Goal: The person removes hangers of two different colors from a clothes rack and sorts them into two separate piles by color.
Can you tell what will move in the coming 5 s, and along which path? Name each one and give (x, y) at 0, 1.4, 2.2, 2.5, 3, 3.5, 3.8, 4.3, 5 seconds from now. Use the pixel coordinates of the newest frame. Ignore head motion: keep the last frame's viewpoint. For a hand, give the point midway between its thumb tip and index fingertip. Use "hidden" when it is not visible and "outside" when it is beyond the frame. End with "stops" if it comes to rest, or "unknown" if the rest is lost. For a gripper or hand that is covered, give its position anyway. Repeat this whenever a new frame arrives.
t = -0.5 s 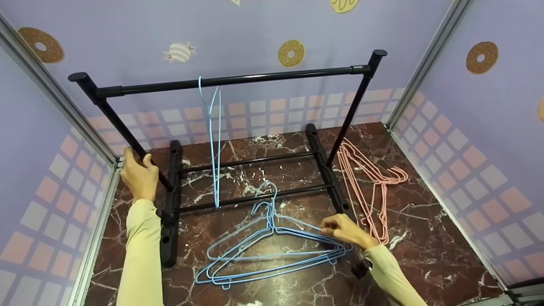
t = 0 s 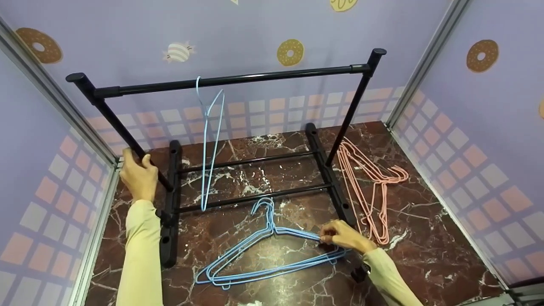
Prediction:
blue wire hanger: (212, 143) (212, 143) (212, 143) (210, 137) (215, 136) (227, 134) (243, 147) (267, 188) (273, 240)
right hand: (319, 237) (283, 193) (214, 148) (193, 143) (195, 146) (234, 157) (266, 167) (292, 182) (299, 219)

